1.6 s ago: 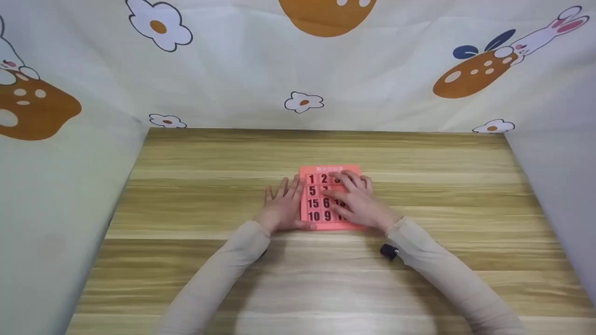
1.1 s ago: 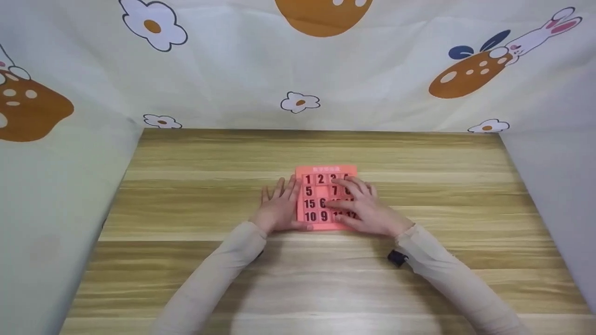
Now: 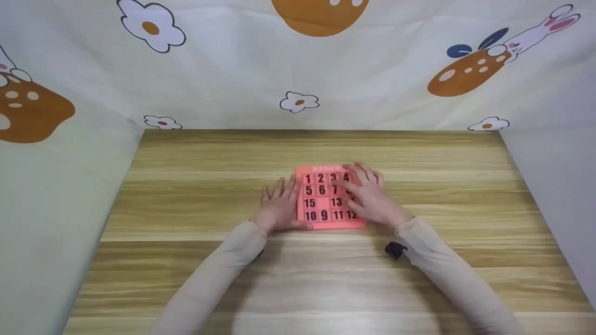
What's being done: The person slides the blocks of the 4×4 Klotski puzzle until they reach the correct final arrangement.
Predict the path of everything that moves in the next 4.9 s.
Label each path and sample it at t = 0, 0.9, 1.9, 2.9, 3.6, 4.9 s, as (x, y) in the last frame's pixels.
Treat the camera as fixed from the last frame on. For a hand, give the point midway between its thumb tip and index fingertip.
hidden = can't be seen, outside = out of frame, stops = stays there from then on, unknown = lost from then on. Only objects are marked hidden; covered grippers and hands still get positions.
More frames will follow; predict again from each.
pink number 9 tile: (324, 215) (324, 215) (324, 215) (310, 203) stops
pink number 10 tile: (311, 216) (311, 216) (311, 216) (311, 216) (323, 204) (323, 202)
pink number 11 tile: (338, 215) (338, 215) (338, 215) (338, 215) (338, 215) (325, 216)
right hand: (335, 193) (342, 210) (324, 221) (314, 222) (327, 219) (330, 226)

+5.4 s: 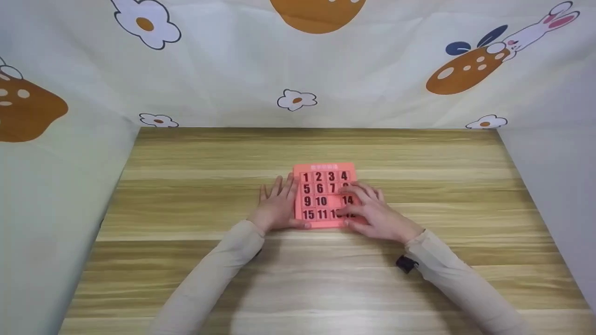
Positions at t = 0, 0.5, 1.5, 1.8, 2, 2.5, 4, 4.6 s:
pink number 10 tile: (321, 201) (321, 201) (321, 201) (321, 201) (321, 201) (321, 201) (320, 200) (308, 202)
pink number 11 tile: (322, 214) (322, 214) (322, 214) (323, 214) (323, 214) (323, 213) (333, 204) (333, 204)
pink number 13 tile: (336, 214) (337, 214) (334, 200) (334, 200) (334, 200) (334, 200) hidden (334, 200)
right hand: (336, 220) (333, 218) (330, 215) (324, 226) (330, 223) (326, 220) (319, 213) (332, 208)

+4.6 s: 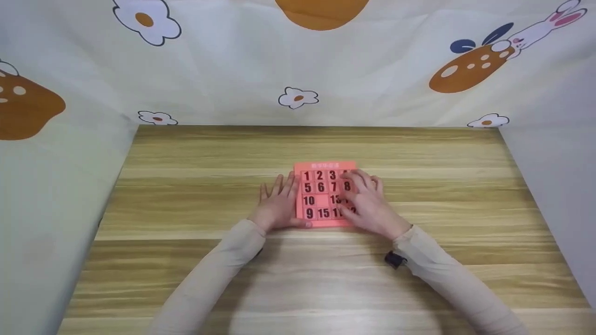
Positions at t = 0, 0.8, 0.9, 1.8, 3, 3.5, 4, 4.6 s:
pink number 10 tile: (308, 200) (308, 200) (308, 200) (308, 200) (308, 200) (308, 201) (319, 200) (322, 200)
pink number 15 tile: (323, 213) (323, 213) (325, 214) (337, 213) stops
pink number 13 tile: (335, 199) (322, 200) (322, 200) (323, 213) stops
right hand: (333, 207) (330, 219) (327, 223) (327, 220) (313, 208) (311, 211) (322, 210) (315, 224)

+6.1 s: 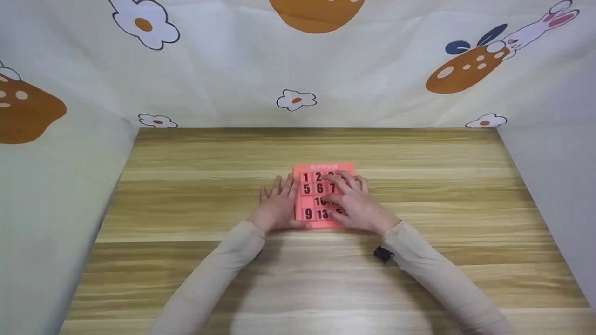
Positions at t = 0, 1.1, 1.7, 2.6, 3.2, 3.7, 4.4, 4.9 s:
pink number 10 tile: (320, 201) (308, 203) stops
pink number 15 tile: (336, 213) (336, 213) (336, 213) (336, 213) (336, 213) (337, 214) (350, 213) (350, 213)
pink number 11 tile: hidden hidden (334, 201) (321, 201) stops
pink number 14 tile: hidden hidden hidden (339, 200) (339, 200) (339, 200) (335, 200) (337, 214)
pink number 12 tile: hidden hidden (350, 213) (350, 213) (348, 200) stops
right hand: (320, 209) (312, 211) (338, 210) (350, 210) (353, 218) (341, 222) (336, 210) (336, 221)

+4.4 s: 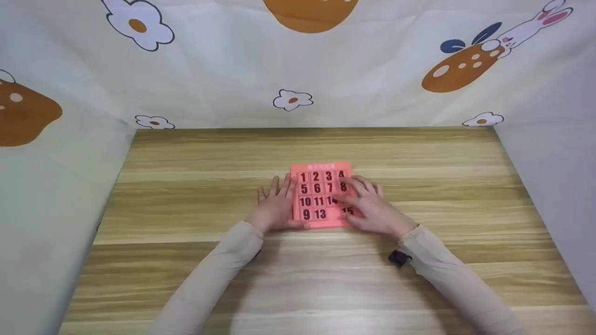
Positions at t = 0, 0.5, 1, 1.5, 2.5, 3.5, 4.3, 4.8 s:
pink number 9 tile: (306, 215) (306, 215) (306, 215) (306, 215) (306, 215) (306, 202) stops
pink number 10 tile: (305, 202) (305, 202) (305, 202) (305, 202) (305, 202) (319, 201) stops
pink number 11 tile: (319, 201) (319, 201) (319, 201) (327, 201) hidden (332, 200) stops
pink number 14 tile: (332, 200) (334, 214) stops
right hand: (334, 210) (333, 221) (325, 213) (323, 213) (304, 216) (311, 218) (331, 228) (321, 231)

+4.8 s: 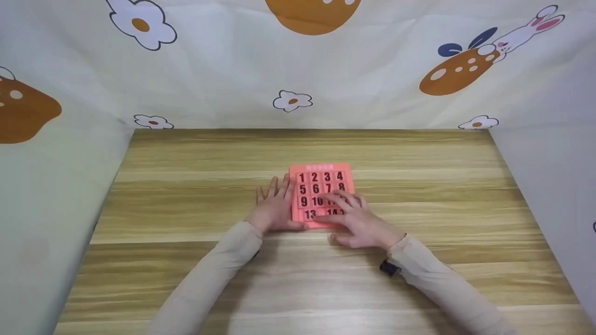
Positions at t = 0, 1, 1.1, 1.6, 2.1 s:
pink number 14 tile: (332, 213) (332, 213) (332, 213) (318, 214) (318, 214)
right hand: (319, 231) (340, 223) (337, 225) (340, 219) (346, 224)

